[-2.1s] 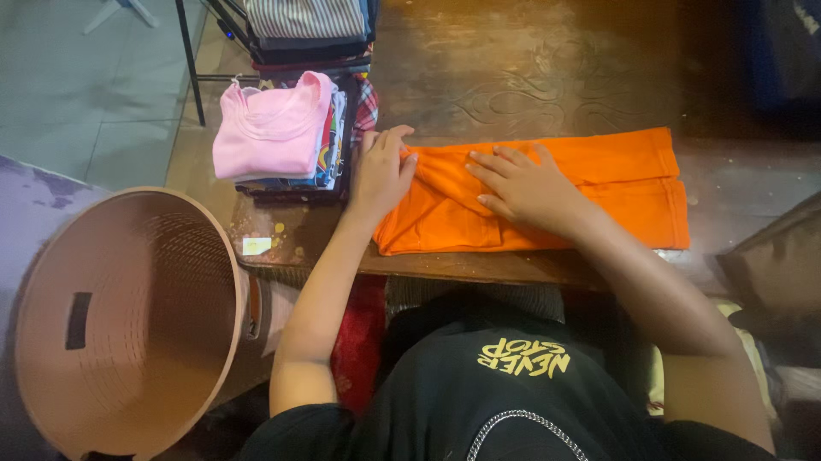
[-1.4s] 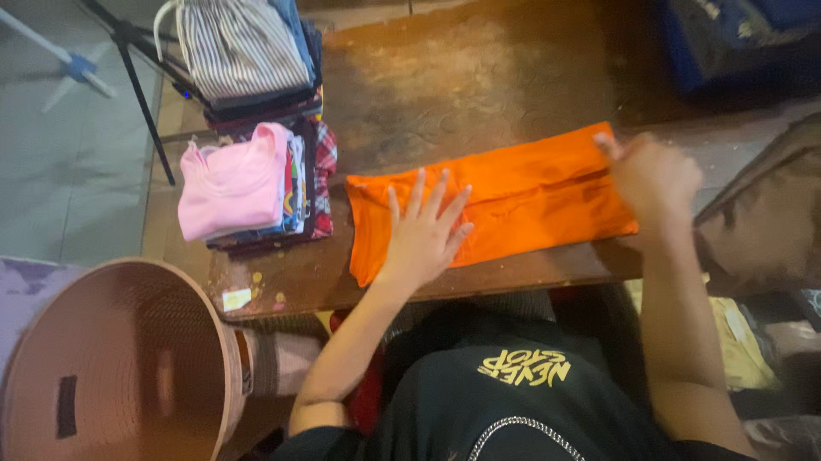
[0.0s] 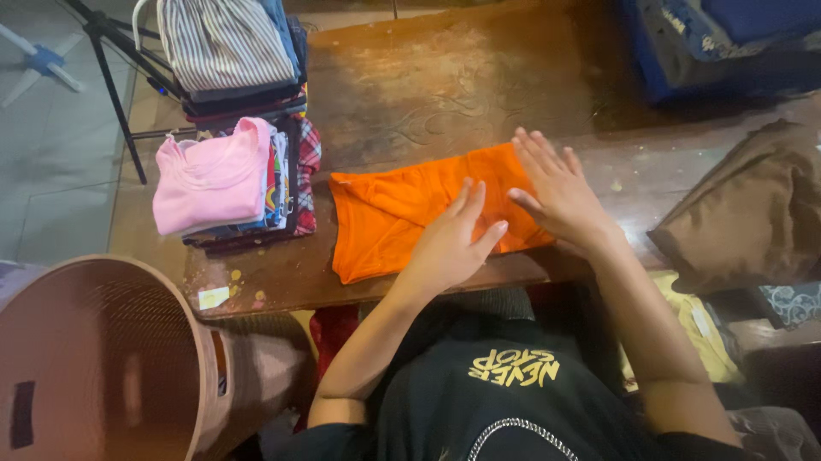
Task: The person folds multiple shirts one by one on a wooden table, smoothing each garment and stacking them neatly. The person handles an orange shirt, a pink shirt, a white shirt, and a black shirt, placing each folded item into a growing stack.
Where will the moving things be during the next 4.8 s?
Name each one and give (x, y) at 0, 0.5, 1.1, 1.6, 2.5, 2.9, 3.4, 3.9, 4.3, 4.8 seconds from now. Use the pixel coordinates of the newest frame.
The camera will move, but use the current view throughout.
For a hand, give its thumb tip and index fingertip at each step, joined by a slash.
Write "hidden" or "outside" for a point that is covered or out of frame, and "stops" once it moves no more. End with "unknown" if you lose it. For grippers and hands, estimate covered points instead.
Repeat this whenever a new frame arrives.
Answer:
orange Simpsons T-shirt: (434, 211) (435, 207) (396, 205) (374, 216) (380, 217) (377, 225) (368, 236) (380, 227) (388, 220) (397, 222)
left hand: (498, 230)/(477, 185) (517, 200)/(507, 170) (406, 209)/(409, 183) (334, 215)/(315, 179) (344, 232)/(328, 200) (350, 256)/(327, 219) (352, 261)/(325, 221) (349, 280)/(312, 240) (354, 273)/(336, 233) (340, 215)/(312, 184)
right hand: (511, 196)/(517, 143) (533, 206)/(554, 201) (427, 228)/(417, 209) (395, 260)/(387, 205) (441, 247)/(434, 223) (446, 243)/(437, 229) (356, 218)/(360, 162) (389, 192)/(406, 167) (387, 201)/(379, 182) (441, 270)/(404, 226)

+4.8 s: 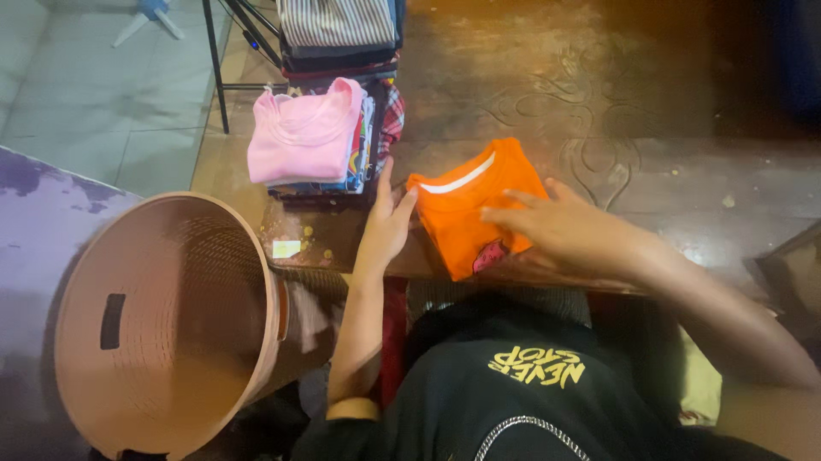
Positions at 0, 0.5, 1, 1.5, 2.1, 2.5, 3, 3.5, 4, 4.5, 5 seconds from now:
left hand: (414, 193)/(390, 158) (413, 194)/(407, 186) (401, 194)/(389, 177) (420, 234)/(415, 227) (429, 242)/(424, 238) (421, 244)/(397, 216) (474, 225)/(426, 185) (472, 233)/(429, 182) (432, 208)/(396, 183) (434, 195)/(421, 187) (386, 191)/(374, 173)
right hand: (514, 263)/(484, 212) (503, 160)/(505, 146) (487, 157)/(493, 140) (475, 172)/(470, 152) (392, 201)/(406, 186) (388, 183)/(388, 152) (469, 193)/(464, 152) (480, 187)/(472, 151) (516, 180)/(537, 162) (512, 183)/(518, 134) (528, 165)/(540, 132)

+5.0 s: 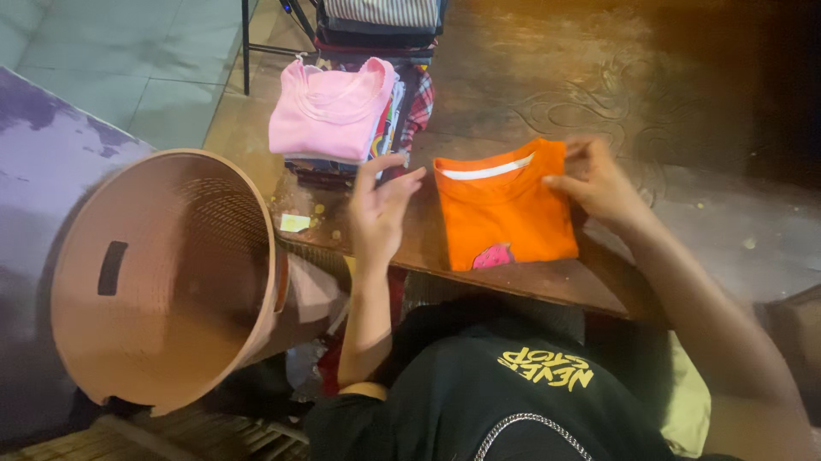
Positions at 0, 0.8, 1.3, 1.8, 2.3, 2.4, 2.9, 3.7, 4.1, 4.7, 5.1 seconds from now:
orange Simpsons T-shirt: (505, 207) (525, 162) stops
pink tank top: (330, 113) (305, 108) (293, 137) (461, 175) (491, 204) (488, 196) (467, 186) (482, 164) (485, 208) (514, 209) (524, 209)
white tank top: hidden hidden (326, 154) (500, 106) (524, 140) (523, 124) (498, 132) (352, 233) (367, 227) (431, 186) (453, 184)
left hand: (406, 185)/(397, 164) (311, 205)/(309, 169) (270, 186)/(323, 150) (394, 168)/(434, 138) (430, 190)/(460, 164) (393, 182)/(452, 161) (390, 185)/(448, 162) (290, 245)/(322, 205) (319, 241)/(348, 201) (403, 201)/(423, 174) (430, 193)/(445, 175)
right hand: (551, 181)/(568, 150) (322, 163)/(299, 115) (374, 154)/(352, 143) (536, 154)/(552, 113) (519, 203)/(547, 136) (521, 199)/(543, 138) (476, 253)/(455, 216) (509, 194)/(508, 200) (518, 222)/(520, 205) (524, 209)/(544, 161) (535, 216)/(557, 169)

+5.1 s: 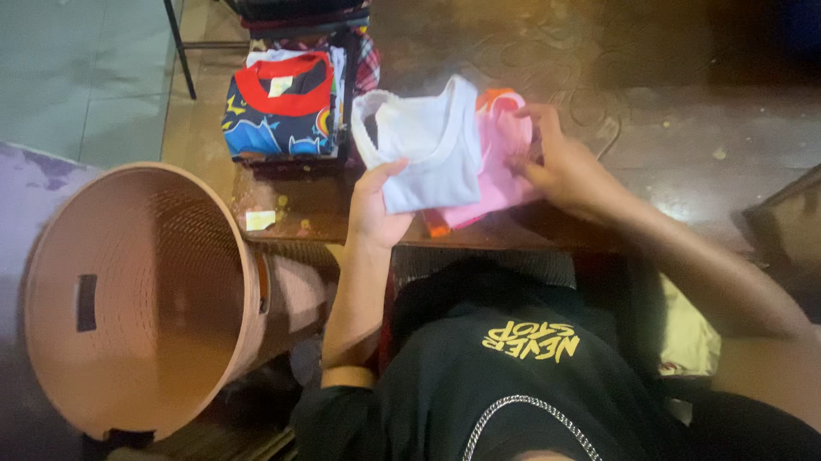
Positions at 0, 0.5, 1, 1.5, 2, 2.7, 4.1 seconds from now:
orange Simpsons T-shirt: (440, 227) (440, 227) (440, 227) (440, 227) (440, 227) (440, 227) (296, 107)
pink tank top: (498, 160) (474, 163) (503, 172) (503, 172) (530, 120) (423, 146) (302, 92)
white tank top: (421, 149) (380, 156) (407, 149) (471, 156) (474, 154) (471, 155) (269, 56)
left hand: (398, 163)/(411, 142) (359, 180)/(371, 147) (380, 178)/(395, 144) (445, 185)/(379, 125) (448, 183)/(370, 131) (418, 174)/(381, 149) (240, 50)/(230, 31)
right hand: (511, 165)/(525, 111) (474, 197)/(450, 165) (495, 134)/(473, 123) (504, 148)/(501, 108) (519, 153)/(545, 83) (535, 117)/(553, 88) (318, 57)/(351, 5)

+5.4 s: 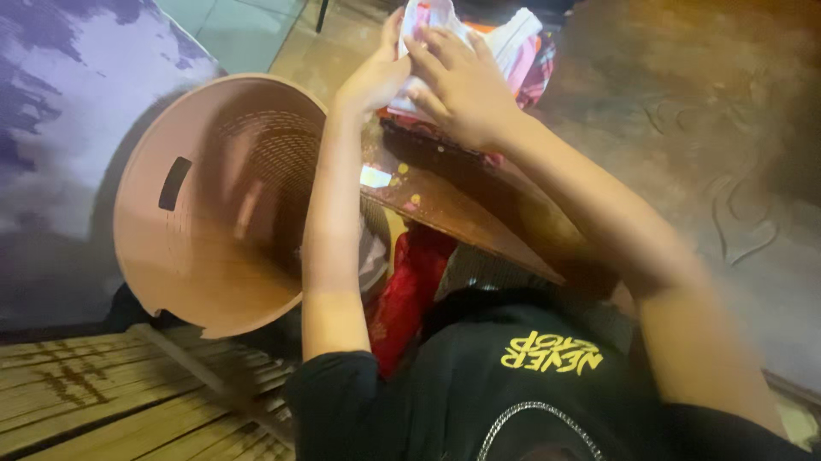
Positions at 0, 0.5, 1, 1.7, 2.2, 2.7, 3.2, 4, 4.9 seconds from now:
orange Simpsons T-shirt: (477, 31) (502, 112) (508, 46) (610, 172) (597, 153) (757, 127) stops
pink tank top: (520, 67) (515, 78) (518, 26) (760, 175) (742, 159) (760, 131) (812, 108) (597, 162) (735, 205)
white tank top: (464, 58) (453, 60) (550, 100) (687, 156) (672, 135) (818, 108) outside (664, 207) (669, 196)
navy printed shirt with red collar: (455, 108) (455, 108) (455, 108) (450, 107) (433, 99) (630, 107) (618, 244) stops
left hand: (410, 56)/(399, 10) (380, 88)/(374, 122) (384, 145)/(411, 161) (404, 121)/(396, 120) (412, 90)/(360, 68) (578, 96)/(536, 46) (541, 261)/(553, 223) (601, 167)/(629, 157) (608, 179)/(586, 105)
right hand: (413, 95)/(411, 38) (418, 160)/(403, 84) (531, 41)/(523, 36) (633, 220)/(635, 182) (641, 201)/(639, 156) (774, 154)/(789, 133) outside (690, 228)/(749, 162) (671, 199)/(782, 151)

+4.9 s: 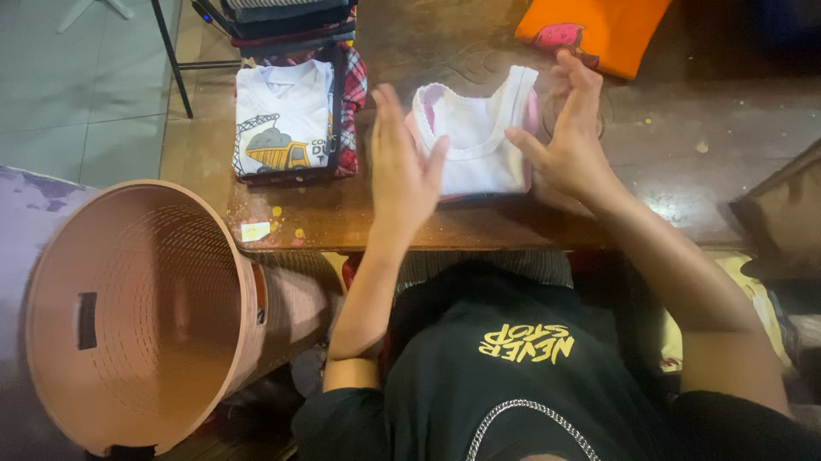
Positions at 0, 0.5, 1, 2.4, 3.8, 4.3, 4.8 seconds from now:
orange Simpsons T-shirt: (593, 28) (582, 6) outside (512, 30) stops
white dump-truck print shirt: (285, 119) (285, 119) (285, 119) (306, 121) (224, 232) (274, 91) (321, 106)
left hand: (447, 136)/(382, 84) (491, 160)/(488, 117) (474, 167)/(470, 120) (274, 183)/(270, 172) (187, 289)/(192, 240) (225, 134)/(227, 123) (299, 137)/(255, 84)
right hand: (509, 128)/(566, 48) (561, 77)/(582, 15) (589, 22)/(591, 14) (349, 175)/(305, 144) (354, 177)/(363, 190) (324, 56)/(309, 32) (343, 91)/(338, 68)

